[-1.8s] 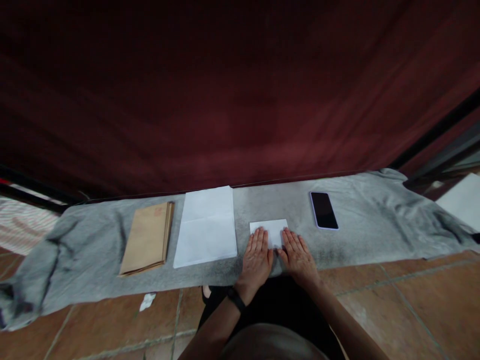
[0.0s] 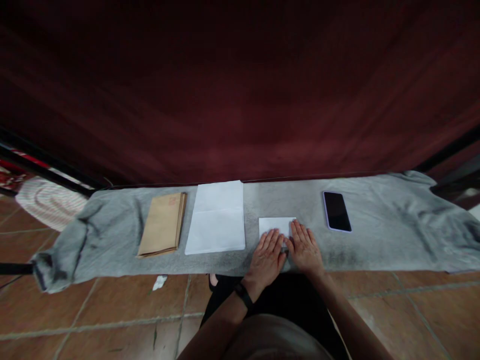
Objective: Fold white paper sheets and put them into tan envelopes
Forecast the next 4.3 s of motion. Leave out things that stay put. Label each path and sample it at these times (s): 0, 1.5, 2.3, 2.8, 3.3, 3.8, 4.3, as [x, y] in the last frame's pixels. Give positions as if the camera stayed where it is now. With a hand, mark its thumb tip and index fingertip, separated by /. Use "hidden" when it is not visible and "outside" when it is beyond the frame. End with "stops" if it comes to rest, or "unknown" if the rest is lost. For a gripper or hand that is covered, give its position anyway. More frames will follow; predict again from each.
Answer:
left hand: [283, 254]/[284, 237] [280, 260]/[274, 237] [278, 258]/[272, 236] [280, 259]/[269, 236] [283, 246]/[277, 227] [274, 241]/[268, 223] [267, 240]/[263, 224]
right hand: [287, 241]/[292, 223] [289, 242]/[292, 225] [276, 253]/[272, 235] [289, 251]/[291, 232] [291, 251]/[293, 232] [291, 249]/[293, 231] [283, 250]/[281, 232]

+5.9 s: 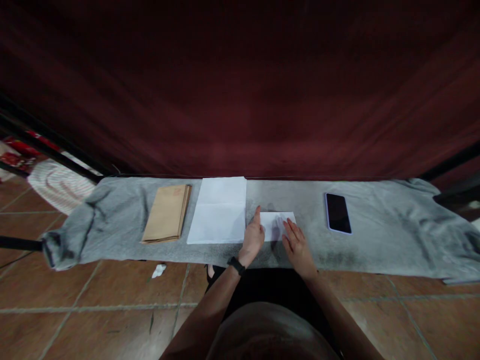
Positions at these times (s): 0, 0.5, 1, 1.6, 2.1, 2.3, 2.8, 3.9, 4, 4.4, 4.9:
left hand: [260, 227]/[259, 207] [282, 240]/[277, 223] [281, 248]/[270, 225] [278, 251]/[267, 228] [272, 249]/[267, 228] [272, 245]/[271, 225] [280, 236]/[273, 218] [280, 235]/[270, 217] unknown
right hand: [285, 238]/[283, 223] [280, 243]/[275, 227] [282, 243]/[283, 226] [281, 237]/[279, 220] [274, 236]/[272, 221] [276, 236]/[272, 221] [278, 237]/[271, 220] [293, 234]/[294, 219] stops

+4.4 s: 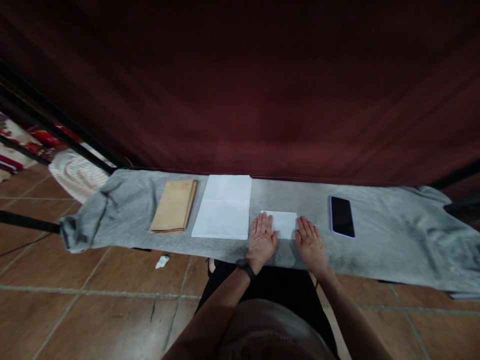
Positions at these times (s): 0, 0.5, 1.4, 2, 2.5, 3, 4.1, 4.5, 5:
right hand: [298, 234]/[298, 220] [295, 233]/[297, 218] [283, 239]/[282, 225] [288, 240]/[293, 224] [294, 244]/[299, 227] [282, 242]/[281, 227] [280, 245]/[277, 230] stops

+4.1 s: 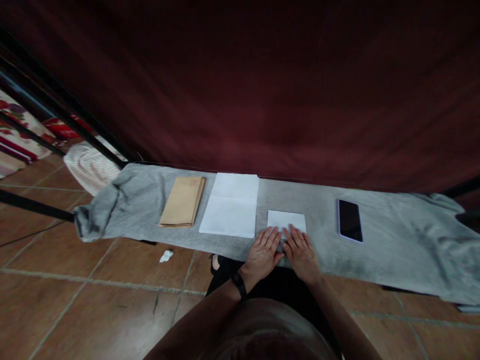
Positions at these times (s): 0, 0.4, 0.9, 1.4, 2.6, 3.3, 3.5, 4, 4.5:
folded white paper: [287, 224] [286, 224] [288, 222] [288, 222] [288, 222] [288, 222] [288, 222] [287, 219] [298, 221]
tan envelope: [181, 200] [181, 200] [184, 199] [169, 203] [248, 222] [264, 241] [265, 242] [259, 241] [255, 240]
right hand: [286, 245]/[284, 230] [287, 245]/[286, 229] [287, 245]/[286, 229] [286, 245]/[286, 230] [276, 235]/[271, 230] [291, 243]/[286, 240] [295, 242]/[290, 240] [300, 232]/[306, 225] [310, 228]/[311, 229]

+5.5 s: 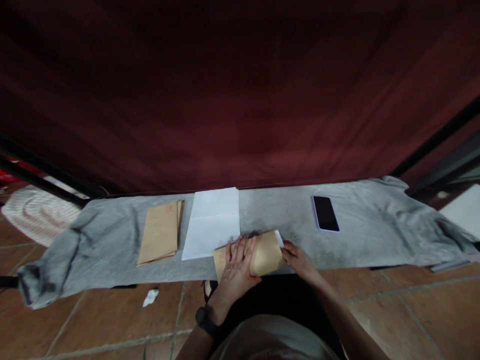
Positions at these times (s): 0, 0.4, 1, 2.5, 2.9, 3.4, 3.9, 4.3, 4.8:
tan envelope: [248, 256] [250, 256] [249, 256] [270, 223] [270, 224] [263, 223] stops
left hand: [256, 276]/[254, 239] [256, 275]/[258, 239] [256, 275]/[259, 240] [276, 252]/[269, 241] [274, 255]/[268, 240] [264, 251]/[260, 233] [274, 232]/[272, 217] [272, 216]/[273, 205] [273, 247]/[278, 233]
right hand: [280, 248]/[275, 251] [280, 252]/[275, 255] [281, 252]/[277, 251] [281, 246]/[281, 244] [279, 246]/[280, 245] [285, 250]/[281, 239] [279, 256]/[271, 244] [279, 257]/[270, 243] [279, 257]/[271, 247]

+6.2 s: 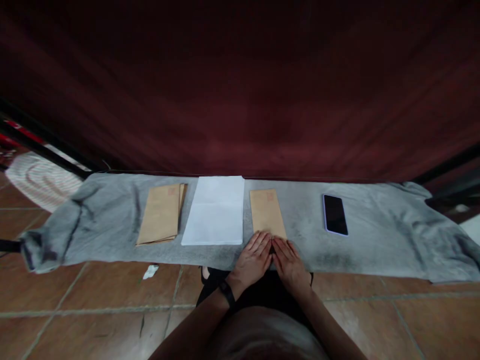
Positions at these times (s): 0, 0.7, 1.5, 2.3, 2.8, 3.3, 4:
tan envelope: [267, 215] [267, 216] [267, 216] [266, 216] [268, 213] [305, 212] [308, 209]
left hand: [271, 258]/[273, 242] [266, 263]/[265, 242] [260, 260]/[262, 242] [259, 242]/[254, 226] [278, 240]/[276, 230] [275, 247]/[279, 245] [274, 251]/[280, 249]
right hand: [276, 257]/[271, 241] [286, 256]/[283, 240] [281, 258]/[281, 241] [282, 254]/[280, 239] [289, 242]/[284, 239] [303, 233]/[302, 238] [302, 231]/[305, 233]

